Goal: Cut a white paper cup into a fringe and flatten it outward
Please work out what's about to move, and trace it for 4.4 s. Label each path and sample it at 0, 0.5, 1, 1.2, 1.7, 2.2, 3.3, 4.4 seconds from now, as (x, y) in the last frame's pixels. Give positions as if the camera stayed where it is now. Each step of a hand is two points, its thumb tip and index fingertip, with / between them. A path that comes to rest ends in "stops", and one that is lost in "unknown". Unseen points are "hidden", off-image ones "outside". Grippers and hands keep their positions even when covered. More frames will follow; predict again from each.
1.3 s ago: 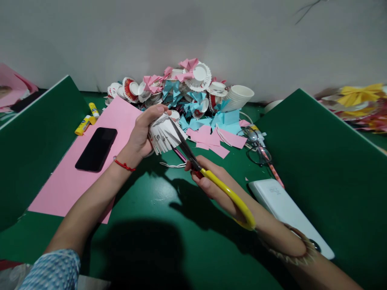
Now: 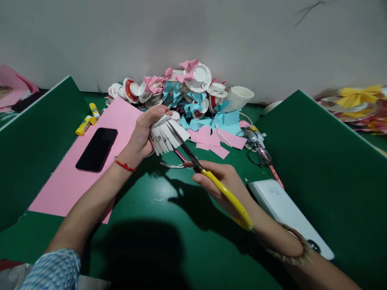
left hand: (167, 105)/(165, 111) (167, 105)/(164, 111) (167, 107)/(164, 111) (167, 106)/(164, 112) (168, 105)/(166, 111) (171, 105)/(168, 104) (172, 107)/(167, 105) (162, 94)/(169, 105)
right hand: (185, 173)/(185, 178) (185, 172)/(195, 183) (183, 172)/(200, 184) (184, 171)/(200, 184) (184, 170)/(201, 184) (184, 176)/(189, 174) (189, 181)/(185, 173) (194, 175)/(187, 173)

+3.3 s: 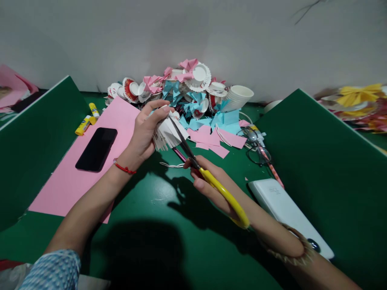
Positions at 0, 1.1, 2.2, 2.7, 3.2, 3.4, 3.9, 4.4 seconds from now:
left hand: (171, 106)/(167, 104) (161, 93)/(168, 105) (164, 101)/(166, 108) (164, 105)/(167, 109) (166, 106)/(167, 111) (166, 105)/(167, 111) (167, 104)/(166, 108) (164, 109)/(159, 111)
right hand: (188, 180)/(185, 172) (193, 174)/(187, 172) (187, 175)/(188, 178) (184, 175)/(191, 183) (185, 173)/(196, 185) (184, 172)/(197, 185) (181, 175)/(186, 174) (183, 181)/(180, 174)

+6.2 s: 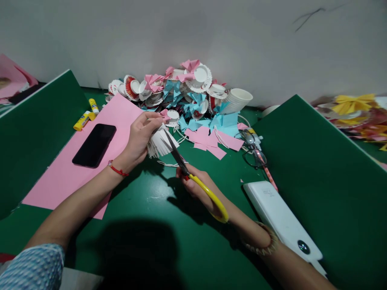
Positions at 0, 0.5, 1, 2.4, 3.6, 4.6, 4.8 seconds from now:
right hand: (184, 181)/(179, 182) (183, 179)/(181, 182) (182, 180)/(180, 183) (174, 175)/(180, 182) stops

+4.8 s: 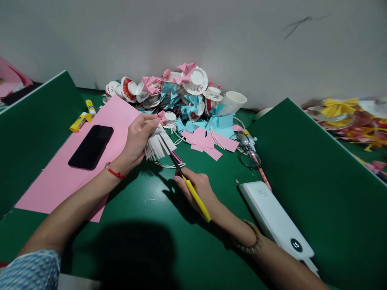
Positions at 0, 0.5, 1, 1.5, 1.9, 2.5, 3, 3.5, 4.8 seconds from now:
white fringed paper cup: (158, 143) (150, 136) (156, 141) (156, 140) (157, 141) (157, 141) (157, 142) (158, 143) (159, 144)
left hand: (163, 121)/(157, 122) (153, 110)/(147, 111) (163, 117)/(156, 117) (163, 116)/(156, 117) (162, 116)/(156, 117) (162, 119)/(156, 118) (164, 120)/(157, 119) (164, 121)/(157, 120) (165, 123)/(159, 122)
right hand: (172, 176)/(177, 184) (174, 193)/(171, 179) (175, 192)/(173, 181) (173, 191)/(174, 181) (173, 191)/(174, 181) (174, 189)/(173, 181) (176, 186)/(174, 182) (178, 185)/(177, 185) (173, 180)/(179, 188)

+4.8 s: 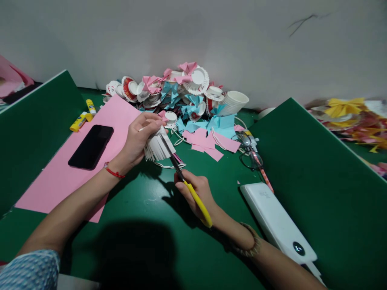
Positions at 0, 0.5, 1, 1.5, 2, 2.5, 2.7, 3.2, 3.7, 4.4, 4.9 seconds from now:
white fringed paper cup: (158, 144) (158, 144) (158, 144) (158, 144) (150, 137) (149, 135) (148, 135) (151, 138) (151, 138) (153, 139) (154, 140)
yellow-handled scissors: (184, 182) (184, 182) (184, 181) (184, 181) (175, 173) (180, 176) stops
left hand: (164, 123)/(159, 121) (165, 122)/(157, 121) (164, 123)/(158, 122) (164, 123)/(158, 121) (155, 114)/(149, 115) (152, 108)/(146, 111) (151, 108)/(147, 111) (158, 114)/(152, 115) (158, 115)/(152, 115) stops
right hand: (173, 181)/(178, 189) (172, 179)/(177, 188) (172, 179)/(178, 188) (172, 179)/(178, 187) (165, 179)/(164, 177) (180, 192)/(167, 180) (181, 192)/(169, 180) (178, 190)/(170, 181) (179, 190)/(171, 181) (177, 182)/(172, 183) (174, 179)/(174, 184)

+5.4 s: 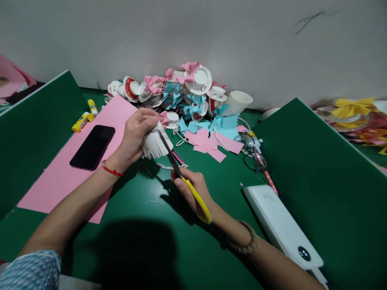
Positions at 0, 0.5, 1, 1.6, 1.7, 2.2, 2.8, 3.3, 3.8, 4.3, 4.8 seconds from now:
white fringed paper cup: (156, 141) (156, 141) (156, 141) (154, 139) (153, 138) stops
left hand: (163, 118)/(155, 117) (163, 118)/(155, 118) (162, 118)/(156, 117) (159, 116)/(154, 115) (156, 114)/(151, 114) (152, 110)/(148, 110) (155, 111)/(151, 112) stops
right hand: (171, 178)/(175, 185) (169, 177)/(176, 185) (170, 177)/(177, 187) (167, 180)/(173, 184) (164, 188)/(170, 182) (169, 192)/(169, 178) (170, 189)/(170, 177) (169, 190)/(169, 178) (169, 189)/(169, 177) (181, 189)/(171, 183) (175, 190)/(171, 180)

